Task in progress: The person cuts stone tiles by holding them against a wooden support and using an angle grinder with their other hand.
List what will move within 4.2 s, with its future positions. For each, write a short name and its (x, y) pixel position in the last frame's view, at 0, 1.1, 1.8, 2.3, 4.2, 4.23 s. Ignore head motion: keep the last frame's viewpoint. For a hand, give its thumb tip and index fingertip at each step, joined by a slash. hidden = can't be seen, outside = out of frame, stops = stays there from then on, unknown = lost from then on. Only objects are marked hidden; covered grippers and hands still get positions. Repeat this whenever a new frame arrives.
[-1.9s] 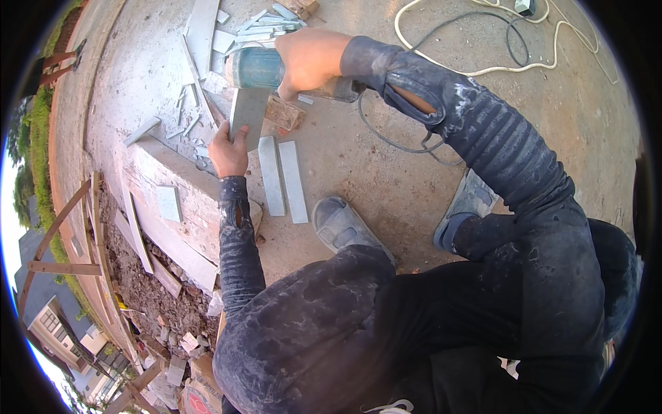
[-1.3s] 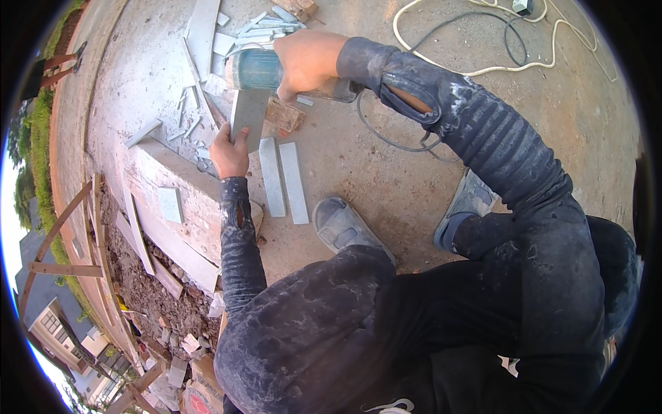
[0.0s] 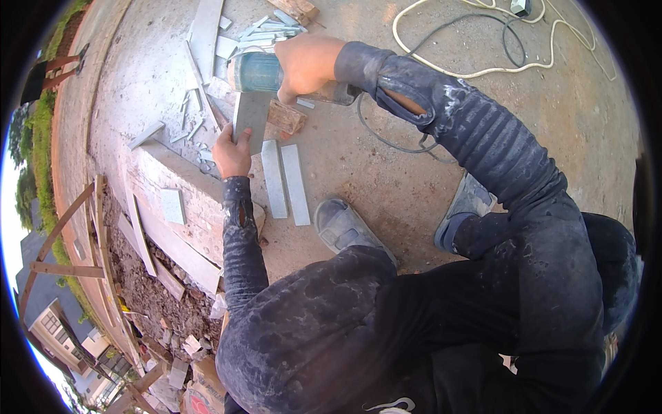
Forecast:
teal and black angle grinder: (290, 76) (345, 19) (366, 13) (358, 7) (279, 80) (278, 80)
notched grey stone tile: (250, 120) (262, 111) (271, 122) (230, 100) (237, 109) (237, 109)
left hand: (247, 129)/(237, 126) (268, 139)/(262, 122) (265, 132)/(257, 128) (235, 115)/(226, 118) (251, 116)/(245, 113) (251, 116)/(245, 113)
right hand: (294, 100)/(296, 72) (334, 40)/(343, 18) (354, 29)/(364, 19) (347, 24)/(359, 17) (279, 106)/(287, 81) (278, 106)/(286, 81)

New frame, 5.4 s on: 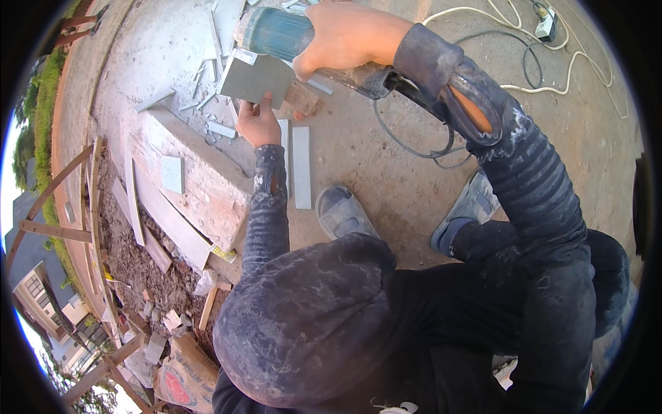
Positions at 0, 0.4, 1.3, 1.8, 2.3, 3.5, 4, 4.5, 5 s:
teal and black angle grinder: (316, 49) (308, 55) (341, 28) (363, 4) (370, 20) (376, 24) (392, 6) outside outside
notched grey stone tile: (257, 80) (255, 80) (255, 80) (292, 105) stops
left hand: (267, 93)/(260, 89) (268, 92)/(261, 88) (266, 95)/(260, 89) (287, 115)/(279, 115) (394, 94)/(407, 95) (407, 94)/(374, 72) (383, 97)/(359, 83) (302, 169)/(298, 169) (283, 170)/(282, 170)
right hand: (307, 75)/(321, 54) (303, 81)/(315, 41) (336, 48)/(344, 25) (353, 22)/(366, 10) (354, 32)/(367, 25) (365, 33)/(376, 27) (382, 18)/(395, 13) outside (396, 6)/outside

